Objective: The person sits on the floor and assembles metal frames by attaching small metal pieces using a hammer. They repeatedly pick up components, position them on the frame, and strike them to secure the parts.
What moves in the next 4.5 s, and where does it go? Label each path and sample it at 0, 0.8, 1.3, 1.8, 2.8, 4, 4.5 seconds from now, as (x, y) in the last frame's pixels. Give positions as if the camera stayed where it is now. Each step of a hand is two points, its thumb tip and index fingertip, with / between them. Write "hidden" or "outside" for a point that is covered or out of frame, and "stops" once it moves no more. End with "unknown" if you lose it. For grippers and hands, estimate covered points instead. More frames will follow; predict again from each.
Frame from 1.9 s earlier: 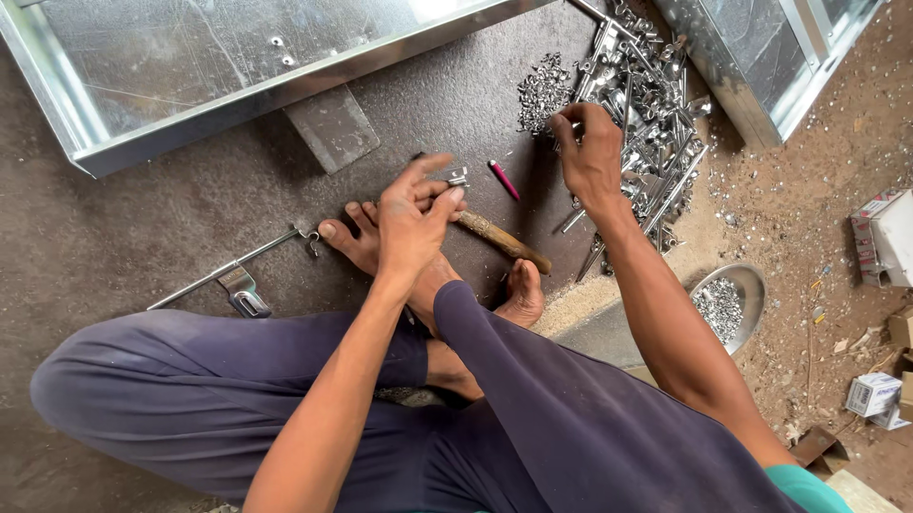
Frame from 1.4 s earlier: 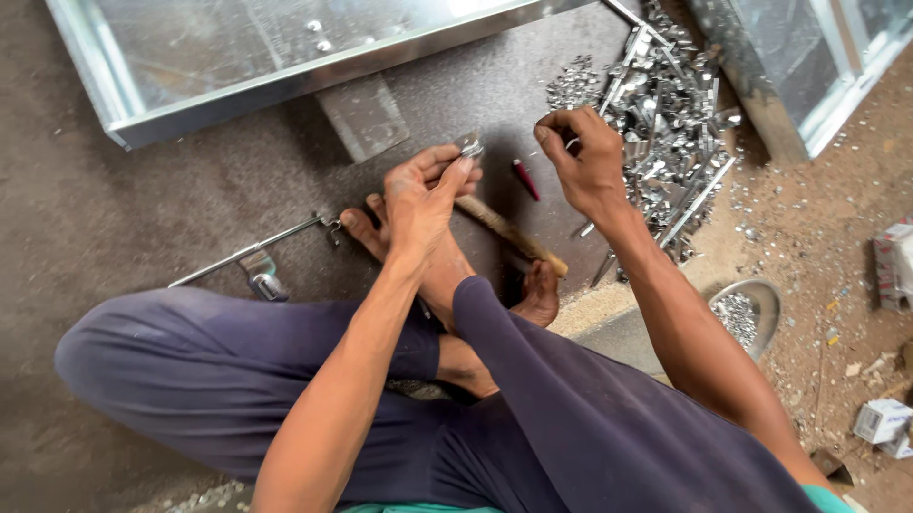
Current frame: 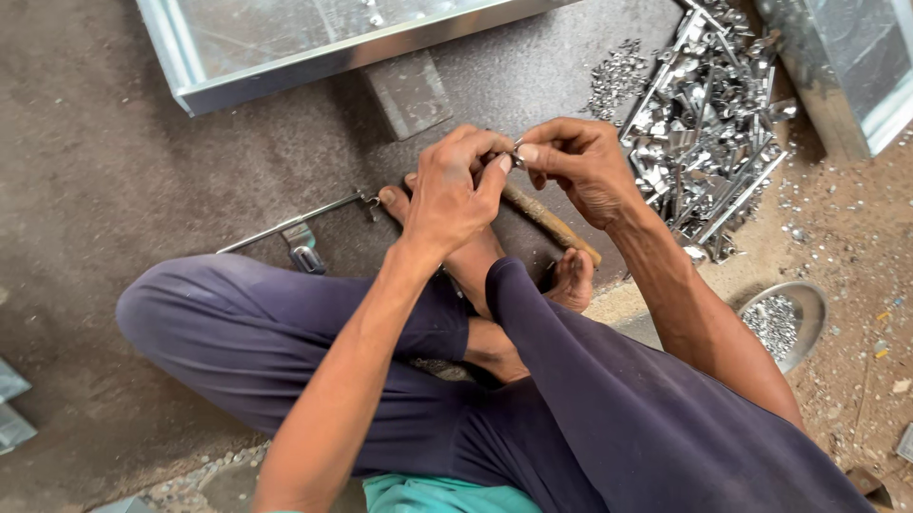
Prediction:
shiny sheet-metal door panel: (321, 29) outside outside outside (395, 60) (423, 83) (420, 81)
wooden-handled hammer: (535, 214) (535, 214) (535, 214) (535, 214) (535, 214) (516, 241) (419, 168)
small steel latch staple: (515, 155) (440, 72) hidden hidden hidden hidden hidden
right hand: (525, 153)/(522, 147) (454, 82)/(455, 48) outside outside (449, 101)/(469, 94) (575, 264)/(573, 248) (502, 205)/(508, 215)

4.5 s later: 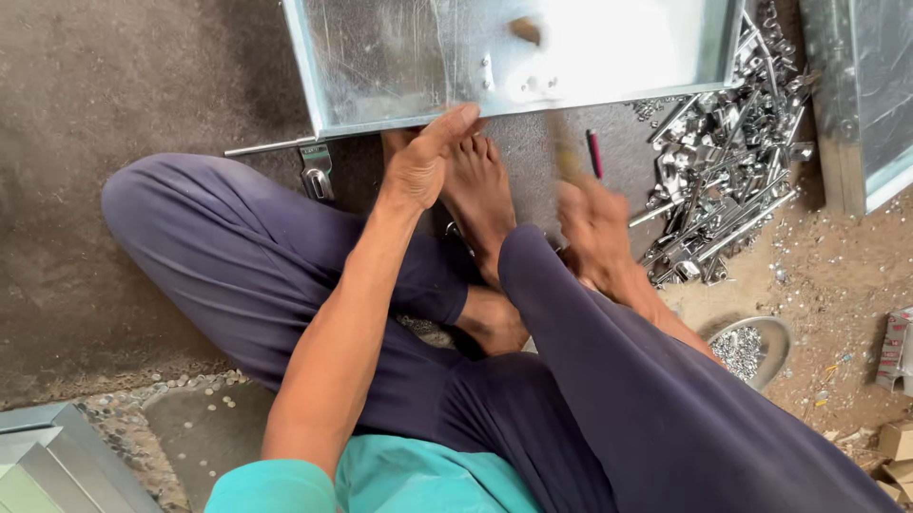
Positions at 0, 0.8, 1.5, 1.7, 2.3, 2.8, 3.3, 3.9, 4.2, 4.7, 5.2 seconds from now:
shiny sheet-metal door panel: (514, 54) (536, 64) outside outside outside outside (547, 15) (549, 26) (555, 14) outside outside
wooden-handled hammer: (559, 128) (593, 170) (596, 172) (596, 172) (596, 172) (553, 185) (591, 148) (757, 226) (839, 264) (595, 197) (562, 227)
grey rectangular metal block: hidden hidden hidden (466, 94) (466, 113) stops
left hand: (460, 126)/(469, 113) (463, 126)/(453, 97) outside outside (410, 22)/(377, 29) outside (417, 3)/outside (409, 7)/outside (408, 22)/(349, 2) (482, 58)/outside (439, 75)/(399, 89)
right hand: (571, 195)/(566, 207) (576, 226)/(582, 234) (458, 48)/(466, 15) (462, 110)/(461, 65) (565, 109)/(573, 97) (479, 168)/(486, 146) (605, 219)/(594, 211) (464, 162)/(467, 147) (465, 156)/(464, 137) (610, 246)/(622, 239) (514, 232)/(510, 218)

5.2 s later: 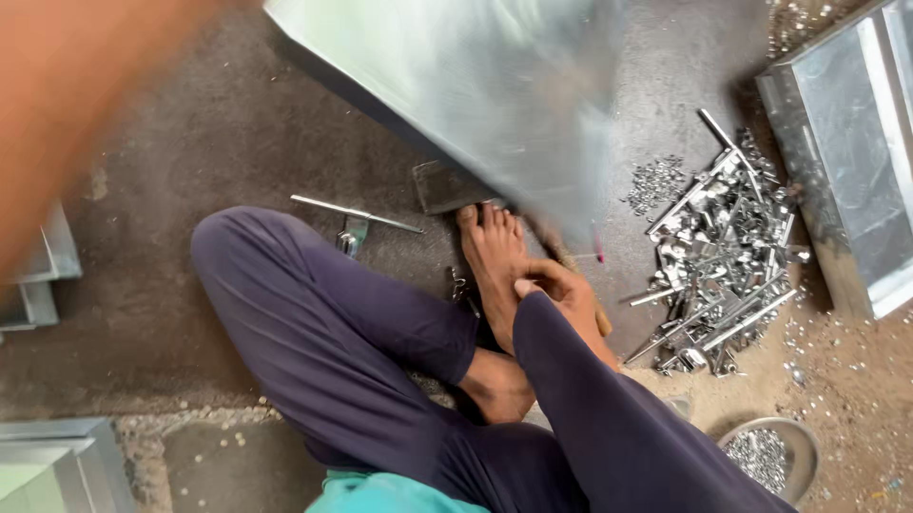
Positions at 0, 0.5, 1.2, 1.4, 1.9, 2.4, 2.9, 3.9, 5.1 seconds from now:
shiny sheet-metal door panel: (478, 78) (536, 126) (576, 145) (578, 143) (581, 145) (574, 145) (565, 137) stops
steel sliding bolt with hasp: (357, 218) (357, 218) (357, 218) (357, 218) (395, 191) (386, 177) (396, 117) (555, 72) (589, 51)
small steel bolt guide bracket: (456, 282) (456, 282) (449, 231) (463, 229) (463, 229) (434, 171) (401, 104) (613, 148) (555, 99)
left hand: (473, 137)/(438, 145) (411, 245)/(414, 226) (443, 231)/(457, 220) (440, 228)/(439, 204) (420, 228)/(450, 205) (409, 205)/(430, 192) (392, 113)/(392, 101) (596, 138)/(598, 138) (560, 96)/(554, 89)
right hand: (523, 276)/(521, 264) (575, 241)/(569, 214) (649, 217)/(632, 192) (656, 217)/(630, 185) (659, 214)/(632, 187) (589, 236)/(588, 240) (717, 172)/(716, 168) (695, 134)/(698, 137) (576, 76)/(565, 79)

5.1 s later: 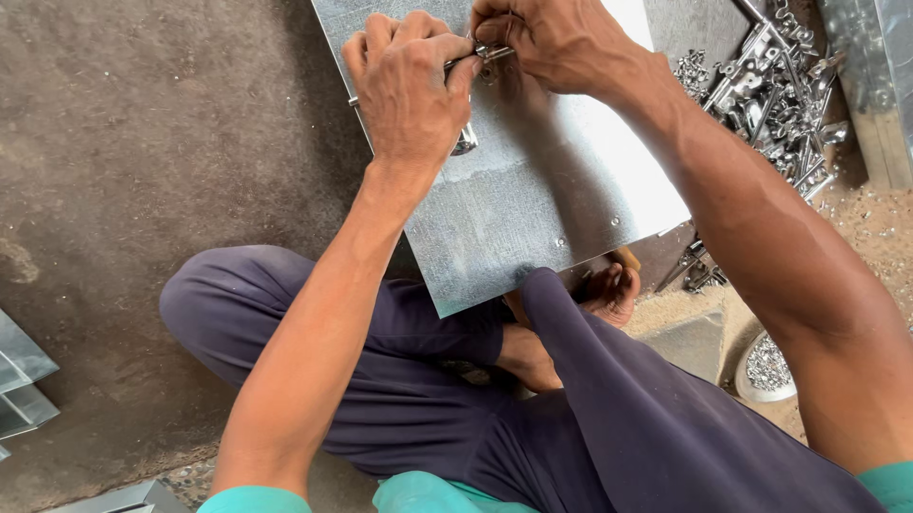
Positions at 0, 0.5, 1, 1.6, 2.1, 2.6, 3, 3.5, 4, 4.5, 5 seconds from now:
shiny sheet-metal door panel: (506, 121) (506, 121) (506, 121) (506, 121) (506, 121) (474, 126) (513, 164) (640, 90) (495, 112) (450, 52) outside
grey rectangular metal block: hidden hidden hidden hidden hidden hidden (387, 195) (387, 195) (410, 170) (429, 149) (447, 130)
steel sliding bolt with hasp: (449, 71) (443, 74) (442, 80) (446, 77) (445, 79) (416, 80) (526, 66) (544, 155) (559, 228) (526, 182) (449, 92)
small steel bolt guide bracket: (482, 58) (487, 56) (489, 64) (484, 61) (487, 67) (459, 57) hidden hidden hidden hidden hidden
left hand: (484, 58)/(475, 51) (479, 56)/(477, 35) (481, 59)/(485, 48) (477, 63)/(481, 45) (479, 63)/(483, 48) (359, 124)/(336, 98) (540, 190)/(447, 14) (689, 205)/(768, 167) (486, 275)/(501, 257) (415, 114)/(442, 86) (335, 19)/outside

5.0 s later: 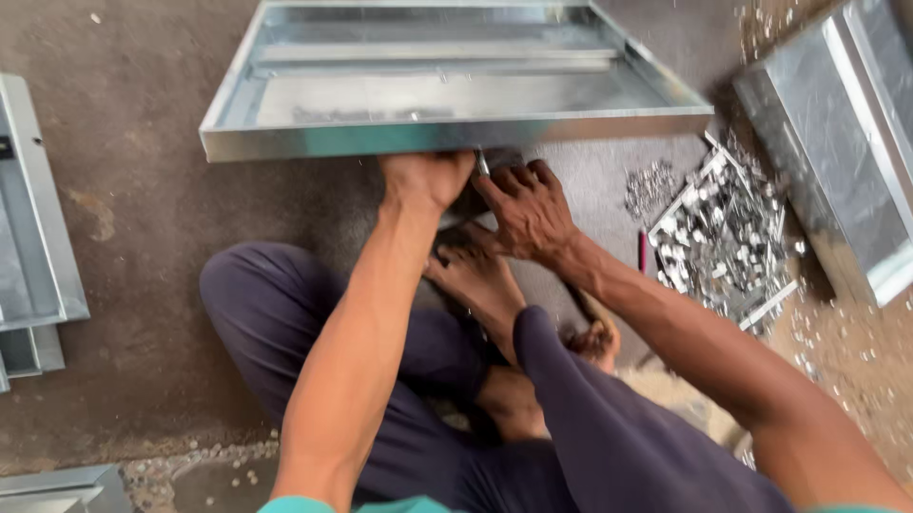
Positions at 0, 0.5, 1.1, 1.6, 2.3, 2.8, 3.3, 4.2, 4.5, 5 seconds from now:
shiny sheet-metal door panel: (449, 74) (471, 77) (440, 163) (449, 162) (461, 160) (465, 160) (456, 158) (494, 138) (485, 156) (513, 165)
wooden-handled hammer: (591, 306) (591, 306) (565, 279) (589, 252) (562, 170) (543, 185) (625, 158) (639, 128) (619, 150) (542, 178)
grey rectangular metal block: (478, 192) (484, 169) hidden hidden hidden hidden hidden hidden hidden hidden
steel sliding bolt with hasp: (482, 164) (498, 139) (491, 274) (495, 270) (496, 263) (497, 258) (498, 271) (526, 242) stops
left hand: (401, 100)/(437, 81) (409, 83)/(448, 65) (428, 202)/(454, 193) (437, 200)/(461, 192) (438, 181)/(458, 174) (442, 181)/(461, 175) (451, 188)/(468, 183) (505, 231)/(514, 214) (499, 257)/(509, 182) (474, 228)/(521, 158)
right hand: (476, 229)/(488, 155) (485, 135)/(501, 130) (602, 308)/(619, 293) (625, 330)/(618, 319) (582, 235)/(581, 266) (580, 226)/(575, 232) (613, 230)/(620, 237) (585, 209)/(616, 201) (589, 212)/(618, 203) (582, 239)/(577, 268)

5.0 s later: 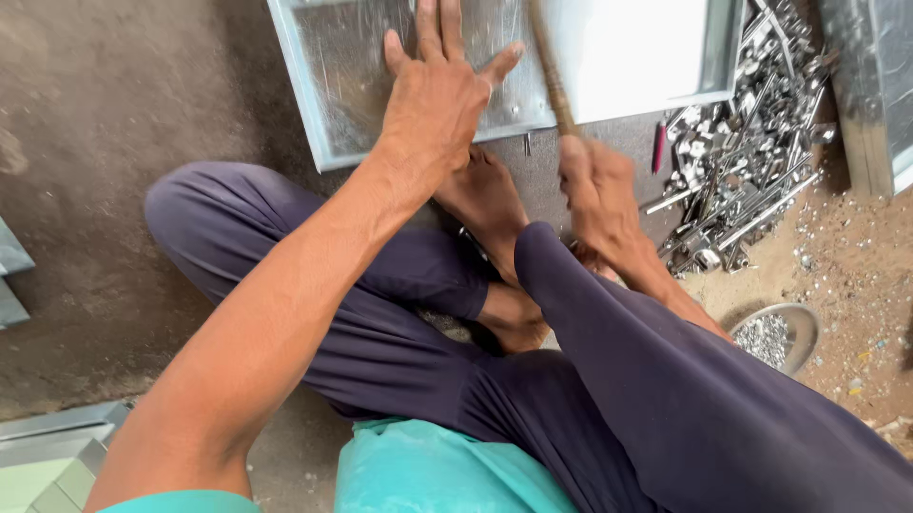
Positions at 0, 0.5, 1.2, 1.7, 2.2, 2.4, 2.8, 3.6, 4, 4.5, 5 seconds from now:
shiny sheet-metal door panel: (511, 60) (515, 58) (541, 22) (203, 390) outside outside outside outside hidden hidden hidden
sheet-metal panel with centre rib: (873, 86) (873, 86) (873, 86) (873, 86) (873, 86) (873, 86) (873, 86) (873, 86) (873, 86) outside outside
wooden-handled hammer: (552, 71) (567, 118) (582, 165) (549, 243) stops
grey rectangular metal block: hidden hidden hidden (488, 178) (488, 178) (488, 178) (488, 178) (488, 178) (488, 178) outside (550, 34)
left hand: (460, 141)/(519, 52) (469, 148)/(523, 58) (499, 108)/(516, 45) unknown
right hand: (588, 152)/(578, 187) (655, 165)/(672, 194) (556, 216)/(560, 205) (342, 221)/(325, 183) (300, 411)/(296, 396) (331, 370)/(335, 356) (303, 402)/(303, 386) (213, 479)/(224, 433) (480, 220)/(459, 194) outside (493, 158)/(505, 130)

